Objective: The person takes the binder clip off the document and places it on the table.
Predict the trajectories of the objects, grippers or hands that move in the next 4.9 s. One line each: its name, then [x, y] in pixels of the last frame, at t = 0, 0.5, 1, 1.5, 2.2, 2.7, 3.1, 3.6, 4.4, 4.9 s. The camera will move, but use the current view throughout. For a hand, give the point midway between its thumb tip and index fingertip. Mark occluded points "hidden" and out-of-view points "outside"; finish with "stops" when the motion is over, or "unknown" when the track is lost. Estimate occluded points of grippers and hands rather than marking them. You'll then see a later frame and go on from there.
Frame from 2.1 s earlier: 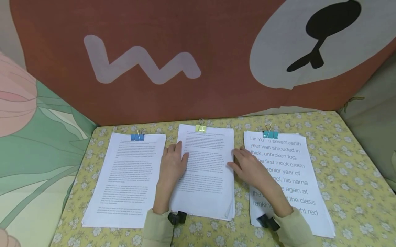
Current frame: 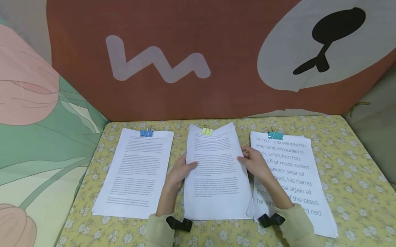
small-print paper stack: [217, 170] [215, 167] [214, 167] [214, 168] [215, 170] [213, 172] [213, 172] [212, 171] [211, 172] [209, 169]
yellow binder clip: [207, 130] [206, 123] [207, 122] [208, 122] [211, 123] [213, 124] [214, 124] [211, 124] [222, 113] [233, 122]
left hand: [198, 155] [196, 151] [196, 151] [196, 151] [196, 152] [195, 153] [196, 154] [195, 154] [194, 153] [190, 153]
right hand: [240, 154] [245, 146] [245, 128] [218, 114] [209, 114] [211, 117] [213, 119] [211, 119] [222, 106] [232, 119]

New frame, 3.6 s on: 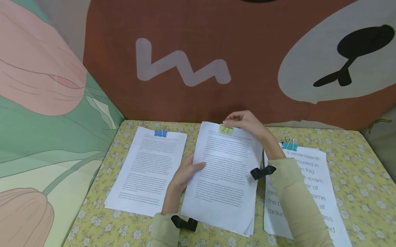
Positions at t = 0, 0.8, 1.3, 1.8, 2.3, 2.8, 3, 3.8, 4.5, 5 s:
small-print paper stack: [224, 176] [223, 176] [220, 173] [220, 173] [219, 173] [217, 171] [215, 170] [213, 171] stops
yellow binder clip: [226, 129] [238, 118] [248, 128] [252, 143] [252, 148] [252, 150] [252, 151] [249, 159] [249, 164] [249, 164]
left hand: [208, 157] [206, 156] [203, 156] [203, 155] [203, 155] [200, 155] [198, 154] [197, 155] stops
right hand: [226, 124] [239, 112] [247, 125] [251, 138] [253, 144] [253, 144] [255, 145] [251, 152] [249, 155] [249, 155]

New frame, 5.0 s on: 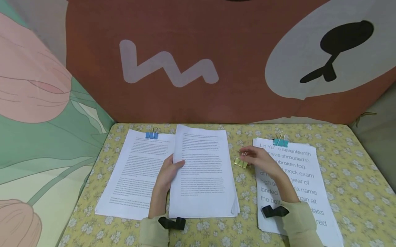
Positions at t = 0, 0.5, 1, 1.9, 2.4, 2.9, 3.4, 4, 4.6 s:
left hand: [186, 155] [186, 155] [188, 155] [191, 155] [186, 152] [188, 149] [235, 156] [266, 177] [269, 180]
right hand: [241, 154] [241, 154] [242, 155] [244, 157] [247, 152] [264, 143] [303, 146] [330, 154] [327, 155]

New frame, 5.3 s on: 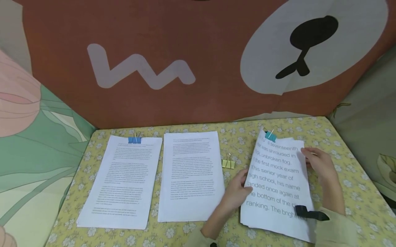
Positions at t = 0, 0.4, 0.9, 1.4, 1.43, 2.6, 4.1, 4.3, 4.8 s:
large-print paper stack: [278, 183] [279, 181] [280, 172] [278, 170] [278, 170] [243, 174] [237, 179] stops
teal binder clip: [270, 136] [274, 131] [274, 123] [271, 120] [272, 120] [236, 123] [237, 127] [242, 129] [241, 128]
left hand: [254, 178] [256, 176] [253, 172] [252, 171] [252, 171] [224, 166] stops
right hand: [308, 149] [306, 148] [307, 142] [309, 140] [309, 139] [273, 142] [255, 115] [246, 116] [243, 116]

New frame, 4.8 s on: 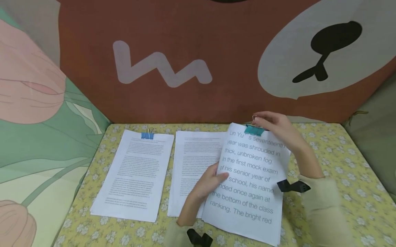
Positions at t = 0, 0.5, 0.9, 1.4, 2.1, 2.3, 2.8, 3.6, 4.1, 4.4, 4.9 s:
large-print paper stack: [249, 181] [250, 181] [253, 184] [262, 179] [282, 179] [283, 180] [284, 182] stops
teal binder clip: [254, 130] [256, 131] [264, 124] [292, 136] [312, 145] [312, 147] [311, 156] [318, 166] stops
left hand: [234, 168] [235, 170] [238, 172] [244, 168] [265, 170] [267, 170] [267, 170] [254, 174] [253, 171] [254, 172] [253, 168]
right hand: [257, 117] [259, 120] [269, 113] [295, 123] [315, 135] [315, 137] [312, 145] [322, 156] [325, 157] [331, 153] [334, 145]

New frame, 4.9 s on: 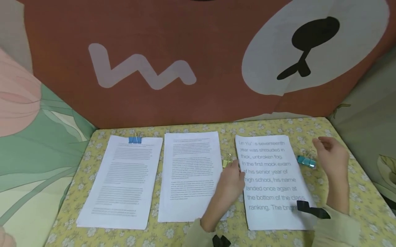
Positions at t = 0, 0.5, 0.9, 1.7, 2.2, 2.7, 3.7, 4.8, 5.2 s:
small-print paper stack with blue clip: [123, 180] [123, 180] [123, 180] [123, 180] [123, 180] [121, 181] [125, 170] [197, 160] [207, 159]
left hand: [243, 166] [202, 153] [153, 153] [102, 168] [96, 172] [97, 177] [95, 169] [169, 157] [180, 151]
right hand: [321, 139] [283, 124] [229, 128] [160, 164] [156, 169] [155, 169] [162, 158] [220, 139] [229, 139]

